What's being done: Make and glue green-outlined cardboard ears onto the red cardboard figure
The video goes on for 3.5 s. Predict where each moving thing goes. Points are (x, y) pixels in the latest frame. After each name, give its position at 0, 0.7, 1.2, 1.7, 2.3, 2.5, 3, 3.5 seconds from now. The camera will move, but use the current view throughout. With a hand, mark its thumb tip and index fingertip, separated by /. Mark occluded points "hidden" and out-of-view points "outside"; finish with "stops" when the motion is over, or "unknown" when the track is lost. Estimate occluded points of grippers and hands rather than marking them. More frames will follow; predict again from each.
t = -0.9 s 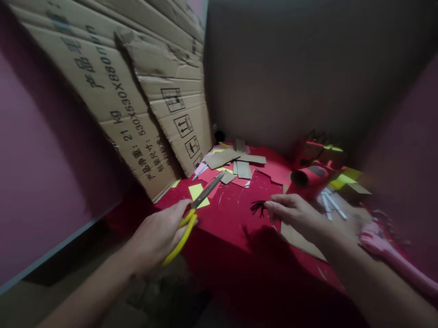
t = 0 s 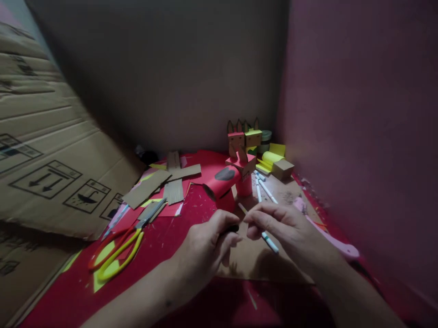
bunch of black yarn strands: (233, 229) (239, 229) (226, 238) (189, 204) (205, 210) (199, 216) hidden hidden
pink hot glue gun: (318, 228) (318, 228) (318, 228) (305, 223) (315, 221) (310, 223) (292, 234) (292, 234)
left hand: (237, 234)/(240, 228) (233, 234)/(238, 235) (225, 246)/(236, 241) (187, 210)/(193, 214) (206, 209)/(207, 221) (202, 212)/(201, 226) (204, 277)/(210, 280) (189, 268)/(194, 262)
right hand: (247, 216)/(244, 229) (246, 225)/(242, 230) (228, 235)/(224, 244) (310, 231)/(304, 213) (317, 231)/(312, 214) (316, 235)/(311, 217) (212, 266)/(204, 270) (196, 267)/(189, 255)

